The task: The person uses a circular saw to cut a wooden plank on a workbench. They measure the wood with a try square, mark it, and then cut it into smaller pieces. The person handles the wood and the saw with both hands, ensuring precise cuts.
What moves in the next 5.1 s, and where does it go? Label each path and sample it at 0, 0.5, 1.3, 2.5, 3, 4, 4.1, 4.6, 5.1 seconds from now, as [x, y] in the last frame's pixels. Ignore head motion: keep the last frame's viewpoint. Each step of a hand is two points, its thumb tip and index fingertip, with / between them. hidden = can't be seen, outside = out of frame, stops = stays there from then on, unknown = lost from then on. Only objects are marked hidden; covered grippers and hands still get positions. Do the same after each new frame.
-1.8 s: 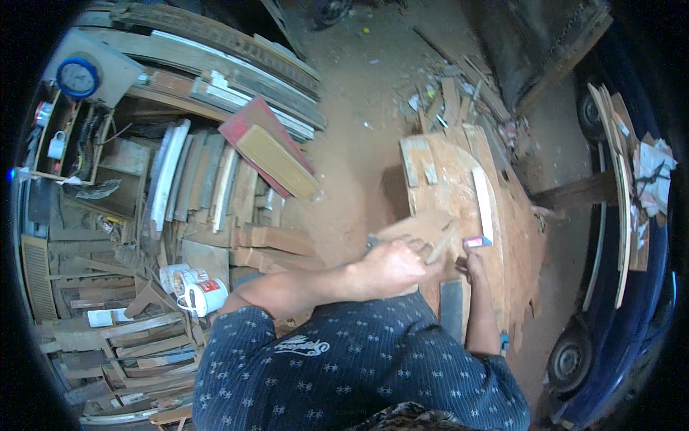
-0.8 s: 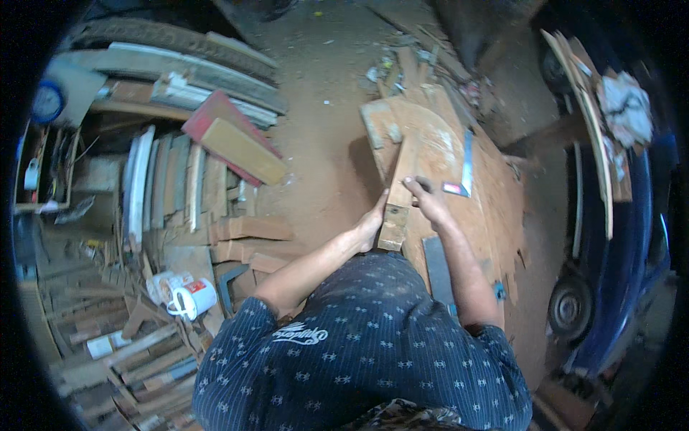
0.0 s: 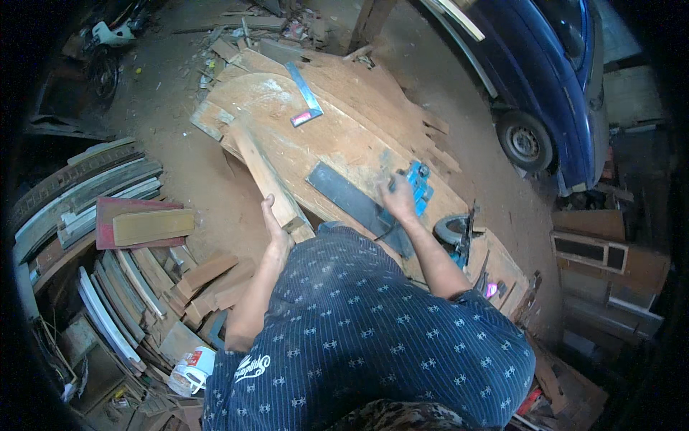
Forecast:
light wooden plank with notched end: [264, 176] [270, 172] [271, 179] [269, 166] [264, 160] [274, 173] [274, 175] [266, 179] [273, 192]
blue electric hand planer: [413, 192] [405, 197] [386, 231] [331, 231] [304, 215] [215, 145] [214, 142] [214, 140] [238, 162]
left hand: [271, 196]/[287, 191] [297, 195]/[287, 191] [377, 203]/[373, 183] [278, 170]/[270, 155] [267, 188]/[259, 181] [335, 221]/[326, 217] [335, 221]/[326, 217] [335, 221]/[328, 219] [330, 222]/[319, 214]
right hand: [379, 184]/[390, 176] [411, 193]/[412, 192] [408, 215]/[404, 223] [355, 227]/[355, 227] [329, 201]/[330, 205] [228, 114]/[239, 127] [224, 111]/[235, 123] [222, 113]/[235, 122] [248, 136]/[260, 144]

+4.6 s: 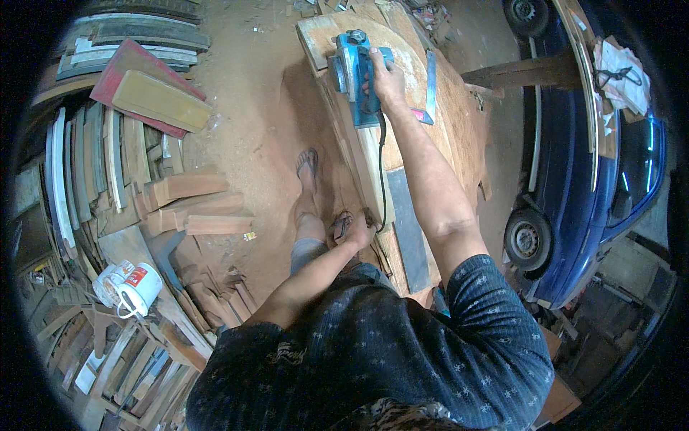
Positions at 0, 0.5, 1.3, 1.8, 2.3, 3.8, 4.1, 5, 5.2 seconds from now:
light wooden plank with notched end: [366, 156] [378, 182] [370, 145] [370, 145] [370, 145] [418, 203] [414, 207] [396, 99] [396, 61]
blue electric hand planer: [360, 78] [380, 131] [416, 269] [384, 183] [355, 63] [462, 301] [472, 269] [478, 230] [478, 230]
left hand: [377, 225]/[369, 217] [371, 222]/[362, 207] [280, 231]/[279, 231] [273, 230]/[279, 229] [258, 238]/[259, 239] [382, 217]/[377, 215] [359, 219]/[358, 218] [247, 167]/[234, 155] [257, 133]/[244, 119]
right hand: [372, 50]/[368, 68] [388, 101]/[382, 115] [409, 253]/[406, 247] [395, 163]/[391, 169] [369, 37]/[362, 55] [454, 264]/[446, 259] [471, 240]/[464, 238] [409, 116]/[428, 118] [404, 113]/[414, 121]

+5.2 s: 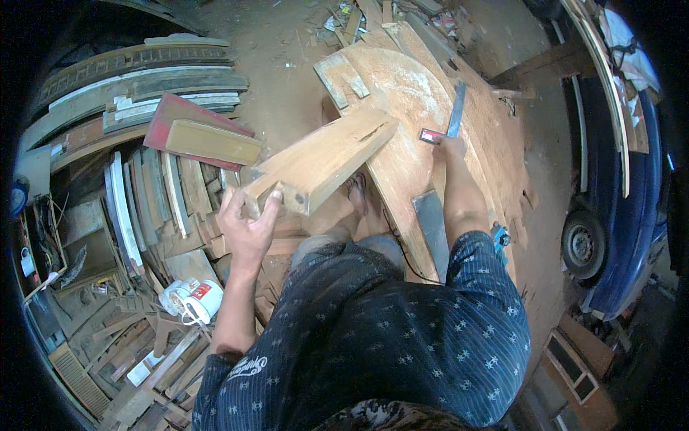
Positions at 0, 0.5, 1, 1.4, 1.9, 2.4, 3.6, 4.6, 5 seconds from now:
light wooden plank with notched end: [321, 162] [261, 149] [316, 138] [328, 139] [286, 146] [311, 130] [305, 163] [316, 180] [322, 186]
metal try square with red-labelled handle: [455, 116] [441, 116] [366, 110] [363, 111] [340, 112] [369, 99] [405, 114] [325, 112] [346, 109]
left hand: [274, 195]/[263, 186] [305, 129]/[281, 115] [335, 138]/[310, 114] [316, 139]/[297, 119] [327, 141]/[298, 114] [303, 135]/[273, 112] [314, 166]/[284, 133] [339, 191]/[314, 147] [339, 204]/[312, 158]
right hand: [434, 136]/[446, 142] [440, 158]/[440, 152] [380, 163]/[379, 158] [370, 164]/[370, 157] [356, 184]/[358, 170] [386, 155]/[387, 146] [428, 145]/[423, 149] [352, 170]/[350, 156] [374, 164]/[371, 154]

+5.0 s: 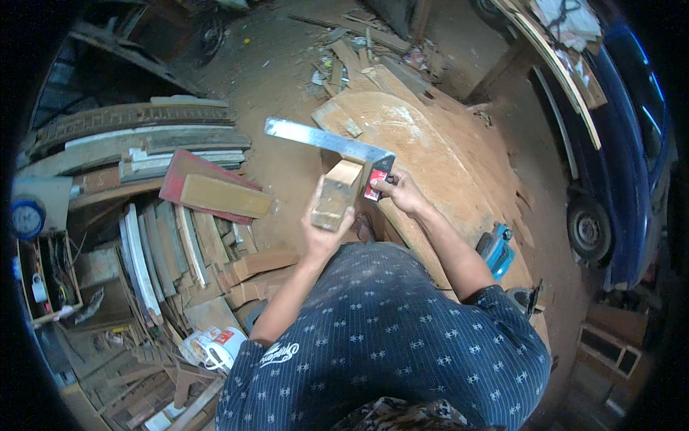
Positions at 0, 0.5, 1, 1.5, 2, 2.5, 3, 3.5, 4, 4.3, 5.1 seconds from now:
light wooden plank with notched end: [338, 192] [341, 180] [357, 186] [338, 123] [376, 172] [384, 188] stops
metal try square with red-labelled handle: [342, 145] [354, 144] [399, 134] [420, 135] stops
blue electric hand planer: [496, 251] [496, 251] [496, 251] [496, 251] [496, 251] [496, 251] [496, 251] [491, 251] [481, 261] [457, 279] [458, 280]
left hand: [352, 211]/[325, 178] [346, 213]/[321, 178] [355, 224]/[345, 179] [283, 129]/[262, 110] [326, 237]/[319, 232] [344, 201]/[336, 196] [374, 256]/[368, 249] [383, 284]/[374, 280] [436, 267]/[428, 263] [447, 268]/[439, 249] [435, 275]/[437, 255]
right hand: [374, 183]/[370, 176] [372, 171]/[371, 170] [401, 176]/[407, 166] [375, 171]/[385, 151] [387, 208]/[403, 200] [509, 273]/[597, 199] [566, 376]/[607, 365] [492, 259]/[499, 253] [484, 264]/[485, 258] [462, 295]/[464, 278] [464, 304]/[463, 282]

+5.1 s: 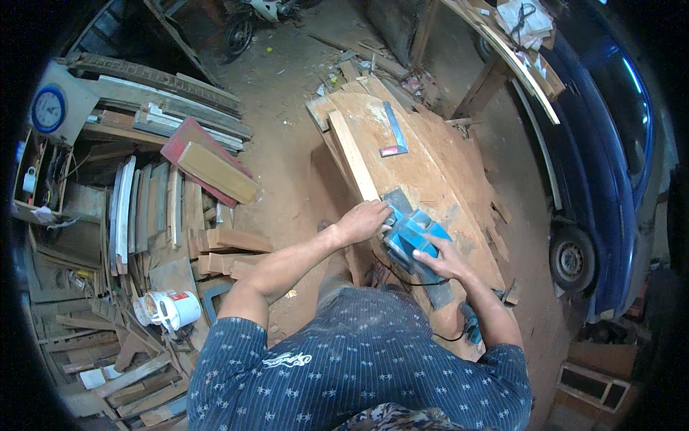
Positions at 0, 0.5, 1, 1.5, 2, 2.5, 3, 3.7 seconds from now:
light wooden plank with notched end: [353, 158] [353, 158] [353, 158] [353, 158] [369, 188] [367, 177] [361, 168] [368, 174]
blue electric hand planer: [415, 239] [404, 243] [383, 216] [376, 194] [361, 159] [347, 131] [341, 113] [346, 121]
left hand: [389, 229]/[392, 209] [321, 251]/[314, 244] [323, 265]/[315, 261] [354, 244]/[349, 240] [387, 226]/[377, 226] [378, 200]/[377, 217] [376, 203]/[378, 218] [378, 207]/[379, 221]
right hand: [417, 253]/[418, 237] [416, 231]/[415, 242] [389, 207]/[389, 216] [381, 181]/[382, 194] [365, 143]/[368, 155] [350, 110]/[355, 125] [344, 89]/[344, 105] [349, 98]/[350, 114]

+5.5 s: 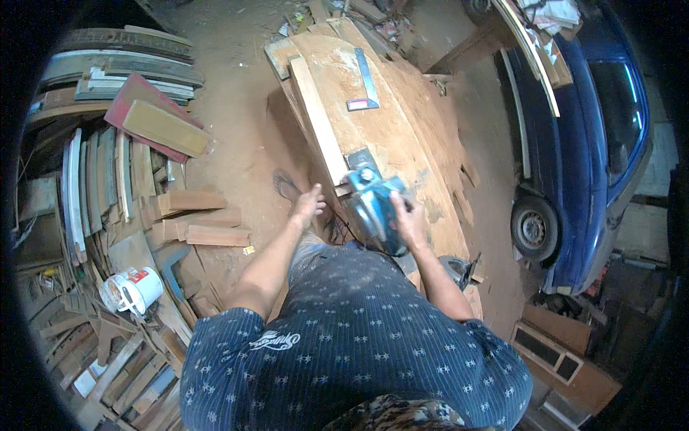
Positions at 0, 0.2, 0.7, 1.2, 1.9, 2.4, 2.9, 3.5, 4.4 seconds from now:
light wooden plank with notched end: [319, 121] [321, 120] [318, 93] [314, 75] [314, 69] [313, 68] [302, 104] [309, 103] [280, 97]
blue electric hand planer: [378, 209] [416, 208] [418, 208] [418, 207] [418, 208] [417, 207] [420, 207] [418, 207] [433, 193]
left hand: [319, 185]/[320, 193] [346, 185]/[348, 188] [336, 129]/[346, 133] [333, 89]/[335, 96] [335, 74]/[337, 84] [331, 74]/[333, 84] [311, 152]/[316, 159] [324, 151]/[319, 164] [258, 144]/[241, 133]
right hand: [393, 194]/[392, 200] [437, 190]/[431, 199] [435, 196]/[430, 202] [432, 196]/[428, 199] [433, 196]/[427, 198] [433, 195]/[427, 200] [432, 196]/[430, 197] [435, 194]/[427, 199] [373, 136]/[390, 128]

